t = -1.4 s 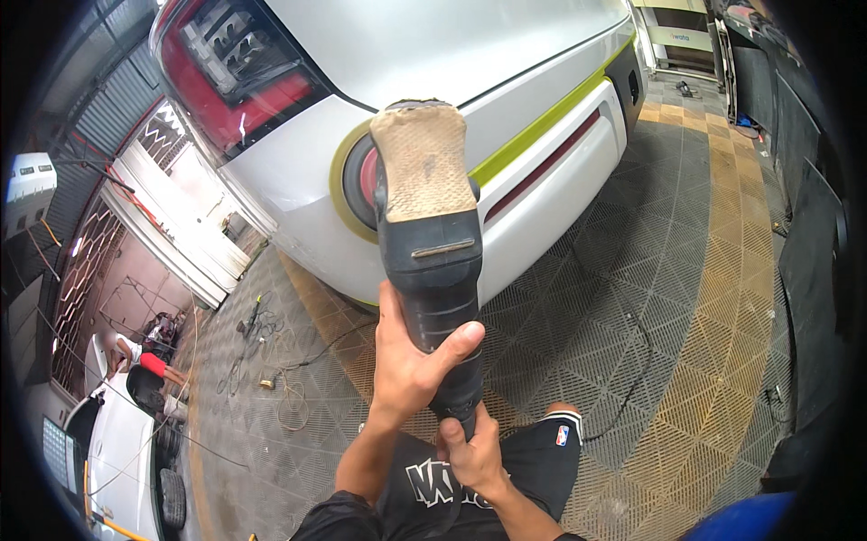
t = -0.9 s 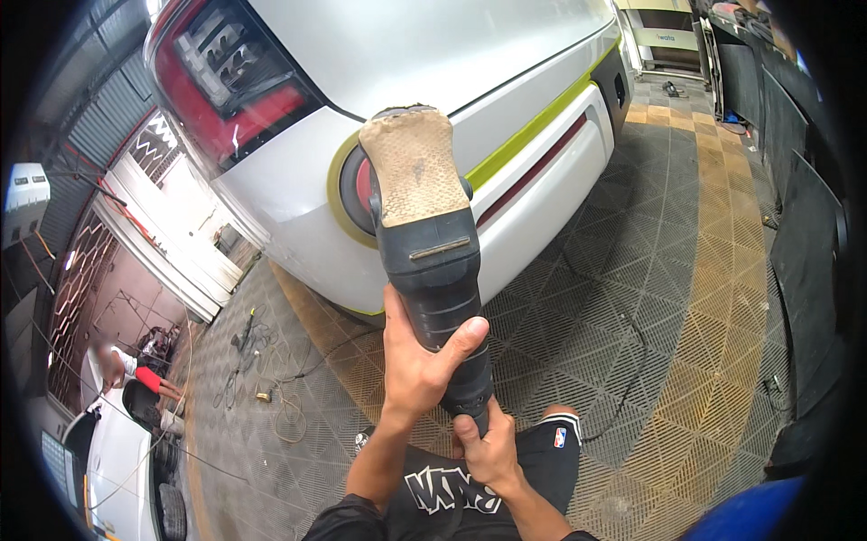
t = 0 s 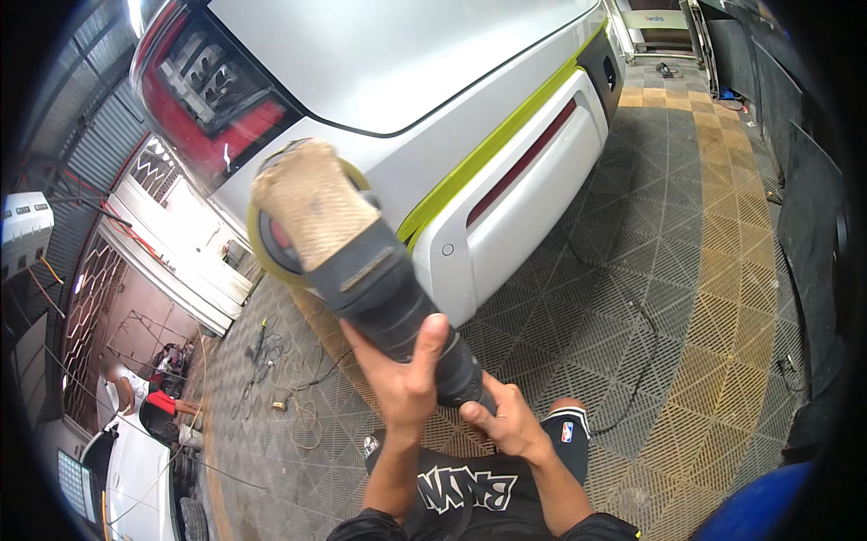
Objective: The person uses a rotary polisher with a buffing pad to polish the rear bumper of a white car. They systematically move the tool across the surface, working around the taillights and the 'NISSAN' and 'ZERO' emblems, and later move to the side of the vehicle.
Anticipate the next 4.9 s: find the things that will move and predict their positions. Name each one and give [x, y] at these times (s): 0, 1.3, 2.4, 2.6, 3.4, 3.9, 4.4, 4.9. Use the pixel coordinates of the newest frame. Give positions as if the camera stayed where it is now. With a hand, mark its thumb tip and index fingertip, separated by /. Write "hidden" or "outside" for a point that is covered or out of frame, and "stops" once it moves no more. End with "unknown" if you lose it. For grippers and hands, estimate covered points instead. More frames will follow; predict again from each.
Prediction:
black rotary polisher with yellow pad: [355, 264] [304, 298] [396, 241] [482, 294] [429, 340] [452, 307] [392, 318] [400, 344]
left hand: [435, 319]/[377, 292] [314, 335]/[344, 305] [349, 322]/[371, 268] [467, 381]/[473, 333] [440, 387]/[448, 356] [420, 382]/[418, 324] [395, 361]/[407, 333] [405, 370]/[423, 354]
right hand: [459, 407]/[460, 379] [394, 410]/[435, 370] [479, 399]/[510, 368] [541, 414]/[558, 394] [458, 392]/[477, 358] [446, 375]/[471, 346] [426, 374]/[433, 338] [430, 392]/[440, 355]

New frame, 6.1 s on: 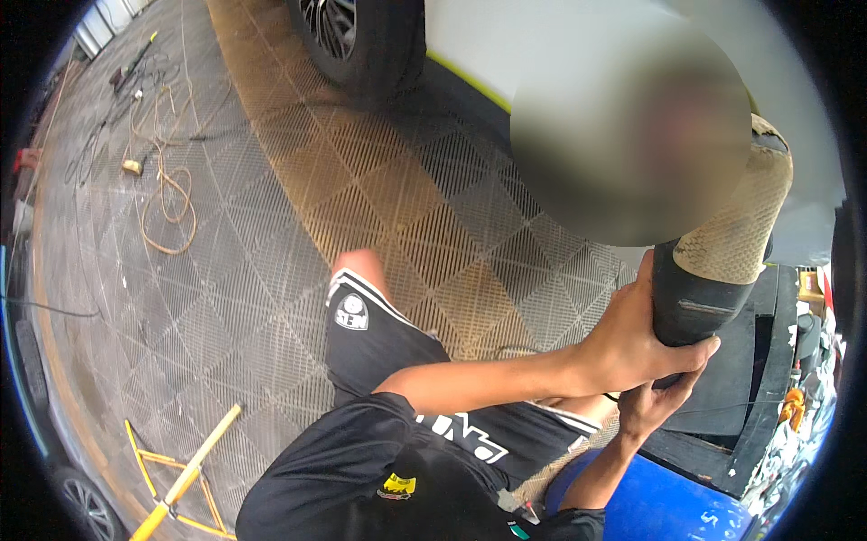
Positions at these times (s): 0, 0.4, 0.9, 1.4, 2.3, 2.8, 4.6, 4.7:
black rotary polisher with yellow pad: [707, 264] [682, 262] [714, 233] [800, 238] [779, 213] [738, 58] outside outside
left hand: [707, 348]/[679, 257] [697, 347]/[685, 276] [723, 362]/[721, 296] [756, 348]/[755, 215] [781, 331]/[776, 250] [746, 215]/[738, 110] [611, 155]/[605, 87] [580, 160]/[578, 92]
right hand: [642, 359]/[706, 338] [636, 357]/[701, 331] [632, 356]/[708, 334] [662, 320]/[706, 327] [602, 325]/[651, 300] [578, 202]/[676, 207] [488, 160]/[628, 137] [477, 143]/[606, 105]

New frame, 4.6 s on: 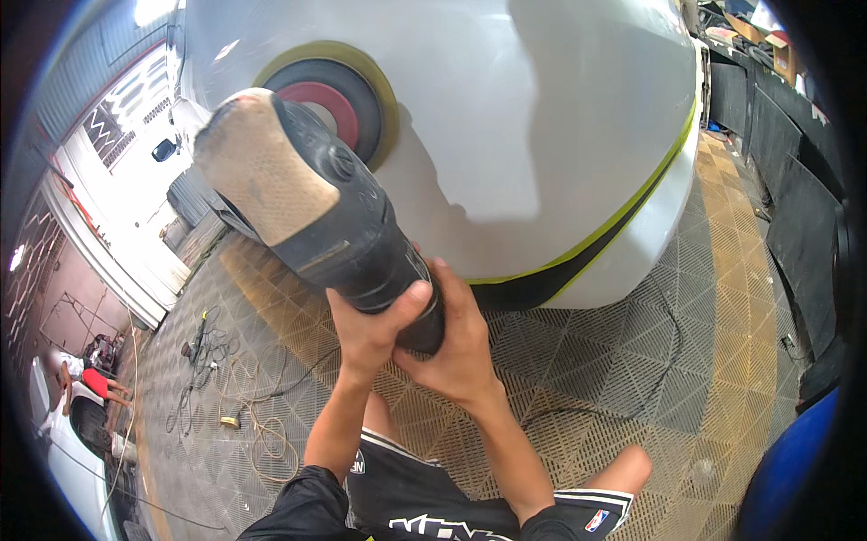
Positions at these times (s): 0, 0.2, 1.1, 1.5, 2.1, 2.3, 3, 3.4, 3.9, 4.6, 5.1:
black rotary polisher with yellow pad: [325, 210] [331, 211] [454, 304] [602, 261] [539, 330] [522, 336] [583, 343] [468, 335] [456, 345] [496, 331] [465, 318]
left hand: [428, 285]/[402, 243] [430, 300]/[403, 258] [504, 375]/[490, 327] [580, 405]/[579, 303] [561, 410]/[572, 369] [553, 407]/[559, 371] [583, 419]/[585, 379] [526, 381]/[519, 356] [512, 387]/[511, 365] [550, 384]/[539, 354] [509, 373]/[495, 344]
right hand: [401, 340]/[442, 255] [388, 335]/[424, 246] [477, 368]/[506, 327] [568, 390]/[620, 355] [565, 409]/[576, 357] [555, 411]/[556, 358] [565, 421]/[604, 388] [520, 391]/[536, 347] [507, 403]/[508, 353] [530, 379]/[550, 346] [476, 368]/[507, 334]

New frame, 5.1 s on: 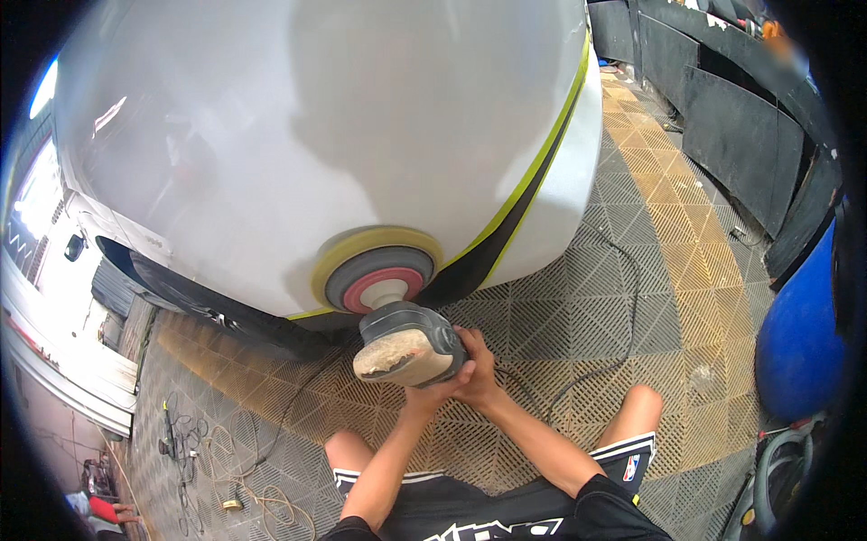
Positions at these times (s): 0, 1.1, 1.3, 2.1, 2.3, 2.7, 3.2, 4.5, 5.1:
black rotary polisher with yellow pad: [400, 329] [372, 344] [383, 347] [476, 267] [511, 228] [496, 263] [522, 264] [411, 336] [394, 344]
left hand: [467, 367]/[441, 343] [436, 390]/[380, 364] [435, 394]/[377, 369] [532, 375]/[444, 323] [558, 352]/[473, 299] [541, 379]/[467, 332] [547, 374]/[478, 323] [459, 383]/[431, 352] [409, 391]/[374, 353]
right hand: [431, 374]/[449, 330] [363, 417]/[363, 384] [360, 425]/[356, 394] [461, 412]/[445, 344] [496, 393]/[478, 318] [481, 413]/[466, 346] [486, 396]/[475, 338] [435, 389]/[448, 350] [378, 403]/[387, 369]

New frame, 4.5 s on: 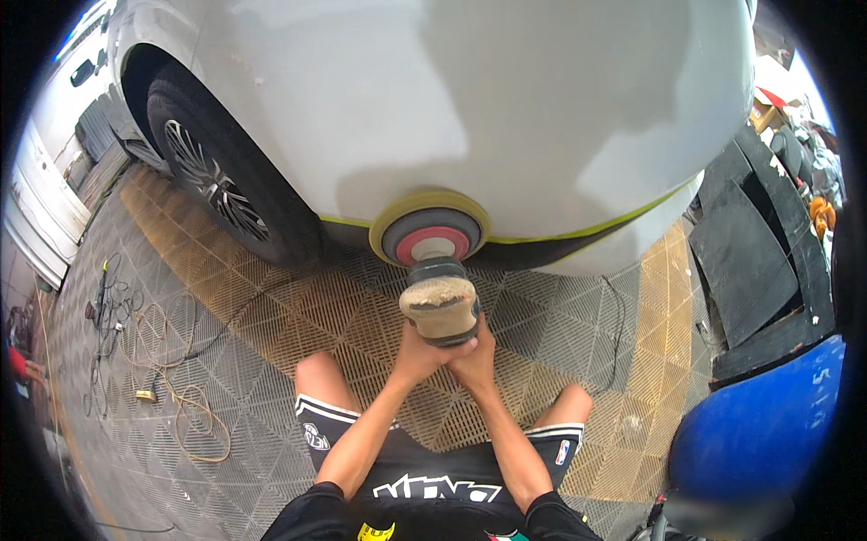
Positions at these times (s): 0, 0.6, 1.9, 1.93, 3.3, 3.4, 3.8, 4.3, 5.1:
black rotary polisher with yellow pad: [436, 281] [419, 282] [413, 288] [414, 289] [354, 289] [346, 287] [325, 286] [322, 239] [489, 250]
left hand: [472, 342]/[450, 303] [427, 333]/[406, 284] [377, 318]/[371, 262] [380, 319]/[373, 263] [333, 311]/[325, 268] [325, 310]/[316, 267] [308, 312]/[293, 265] [358, 316]/[338, 270] [537, 339]/[520, 298]
right hand: [435, 340]/[458, 308] [372, 334]/[391, 304] unknown

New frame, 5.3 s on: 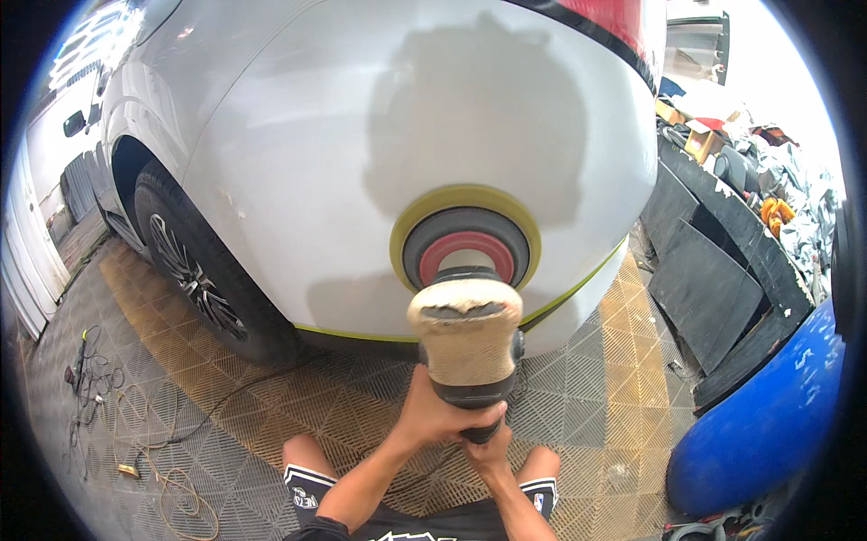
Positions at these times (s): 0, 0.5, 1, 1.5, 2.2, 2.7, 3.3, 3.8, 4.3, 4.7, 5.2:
black rotary polisher with yellow pad: [467, 318] [525, 261] [568, 201] [578, 116] [573, 276] [542, 279] [443, 173] [580, 232] [619, 219] [676, 230] [686, 225]
left hand: [504, 403]/[488, 369] [541, 372]/[525, 320] [598, 305]/[579, 257] [652, 201]/[587, 147] [614, 387]/[561, 312] [593, 381]/[532, 303] [564, 264]/[521, 226] [654, 323]/[584, 261] [685, 326]/[616, 249] [709, 326]/[662, 242] [717, 292]/[669, 225]
right hand: [450, 430]/[475, 409] [468, 411]/[495, 392] [496, 381]/[528, 365] [532, 351]/[572, 330] [536, 435]/[570, 416] [501, 432]/[529, 414] [483, 407]/[515, 349] [532, 438]/[541, 403] [615, 419]/[590, 387] [681, 381]/[643, 374] [703, 337]/[664, 357]

